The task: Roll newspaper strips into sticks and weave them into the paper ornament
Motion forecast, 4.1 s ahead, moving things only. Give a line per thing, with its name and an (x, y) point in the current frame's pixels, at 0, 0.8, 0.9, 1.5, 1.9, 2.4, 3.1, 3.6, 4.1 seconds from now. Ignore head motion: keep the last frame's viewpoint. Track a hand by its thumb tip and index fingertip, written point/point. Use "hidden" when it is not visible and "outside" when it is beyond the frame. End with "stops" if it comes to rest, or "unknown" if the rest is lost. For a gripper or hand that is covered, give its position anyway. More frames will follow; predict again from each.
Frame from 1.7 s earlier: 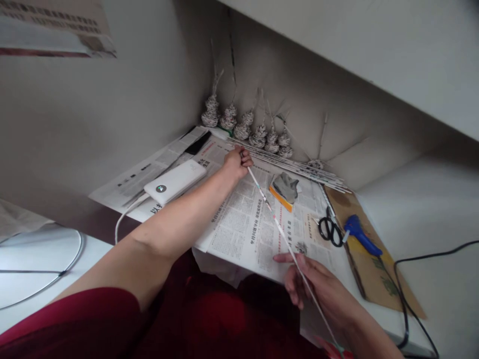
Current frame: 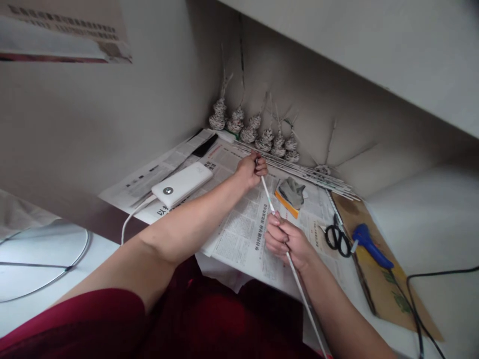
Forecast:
long rolled newspaper stick: (288, 254) (286, 253) (296, 258) (297, 252) (295, 250) (295, 251) (293, 253) (298, 252) (298, 254)
left hand: (257, 151)/(259, 157) (263, 157)/(266, 163) (263, 156)/(267, 162) (274, 162)/(279, 164) (278, 165)/(284, 167) (280, 170)/(284, 169) (283, 175)/(288, 173) (283, 176)/(289, 175) (285, 178)/(290, 177)
right hand: (275, 213)/(273, 227) (273, 209)/(269, 220) (274, 209)/(273, 217) (285, 204)/(278, 213) (285, 203)/(287, 215) (286, 203)/(284, 216) (288, 202)/(285, 214) (287, 201)/(287, 213) (288, 199)/(288, 211)

